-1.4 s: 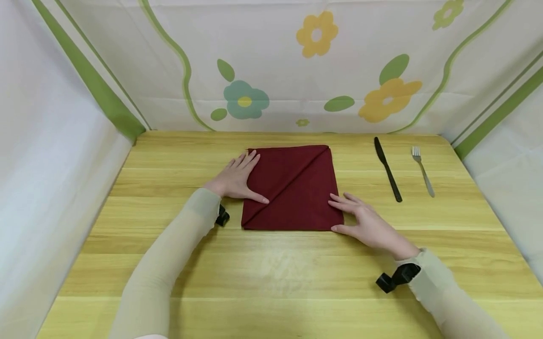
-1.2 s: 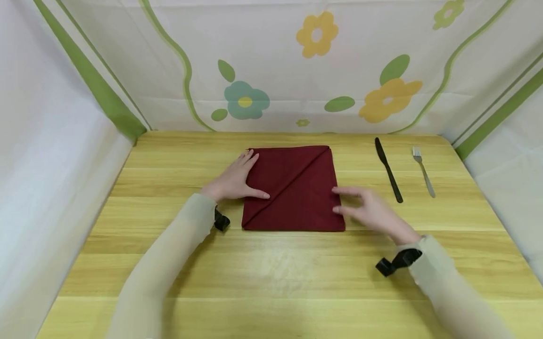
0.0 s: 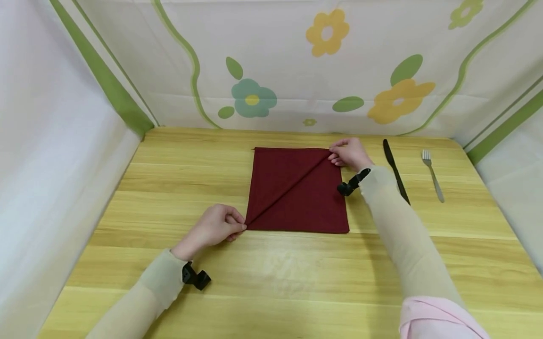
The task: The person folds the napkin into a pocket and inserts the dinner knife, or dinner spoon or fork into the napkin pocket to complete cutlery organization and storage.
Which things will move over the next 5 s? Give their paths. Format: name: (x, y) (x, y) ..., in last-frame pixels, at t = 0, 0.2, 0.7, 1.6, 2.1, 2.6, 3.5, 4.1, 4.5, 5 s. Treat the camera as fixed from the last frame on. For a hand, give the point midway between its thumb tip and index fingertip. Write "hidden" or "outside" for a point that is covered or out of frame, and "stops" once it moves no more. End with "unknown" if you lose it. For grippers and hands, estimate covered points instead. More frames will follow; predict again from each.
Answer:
left hand: (243, 229) (244, 227) (263, 234) (261, 235) (259, 229) (259, 228) (252, 237) (246, 195) (256, 147) (258, 151)
right hand: (331, 148) (331, 148) (293, 192) (324, 161) (334, 147) (336, 147) (334, 149) (326, 146) (266, 208) (244, 234)

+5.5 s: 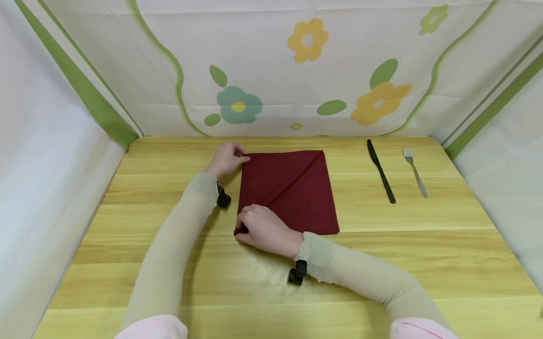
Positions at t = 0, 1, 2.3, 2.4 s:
left hand: (246, 156) (246, 155) (246, 145) (246, 145)
right hand: (236, 236) (236, 230) (252, 233) (252, 233)

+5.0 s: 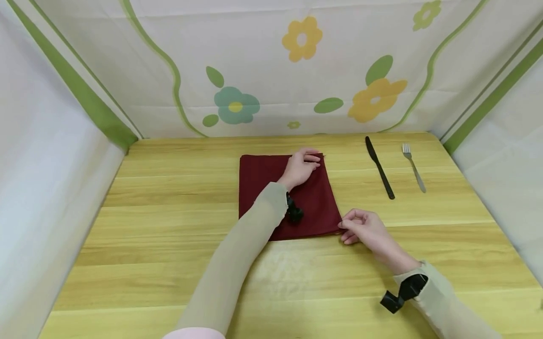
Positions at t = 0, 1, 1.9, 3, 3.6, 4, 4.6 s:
left hand: (319, 157) (287, 161) (259, 181) (249, 154) stops
right hand: (341, 225) (342, 214) (321, 185) (337, 200) (340, 227) stops

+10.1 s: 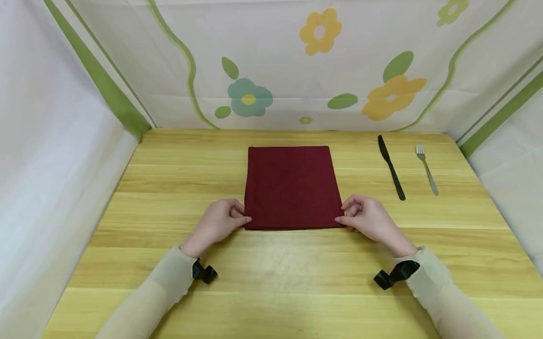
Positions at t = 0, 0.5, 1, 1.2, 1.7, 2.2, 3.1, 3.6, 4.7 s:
left hand: (246, 218) (250, 226) (251, 211) (250, 204) (251, 194) (248, 206) (252, 190) (251, 185) (261, 216)
right hand: (341, 217) (339, 223) (336, 222) (334, 221) (334, 205) (334, 204) (333, 188) (332, 184) (327, 204)

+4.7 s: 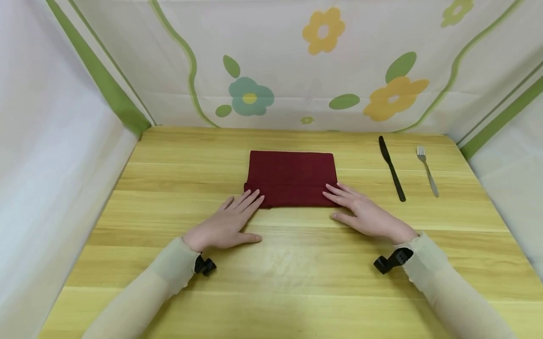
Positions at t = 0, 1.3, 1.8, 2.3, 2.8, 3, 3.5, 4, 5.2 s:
left hand: (262, 216) (244, 183) (247, 185) (247, 183) (246, 183) (247, 180) (249, 182) (253, 189) (262, 179)
right hand: (328, 204) (251, 182) (249, 179) (250, 179) (252, 174) (274, 170) (327, 178) (324, 187) (325, 181)

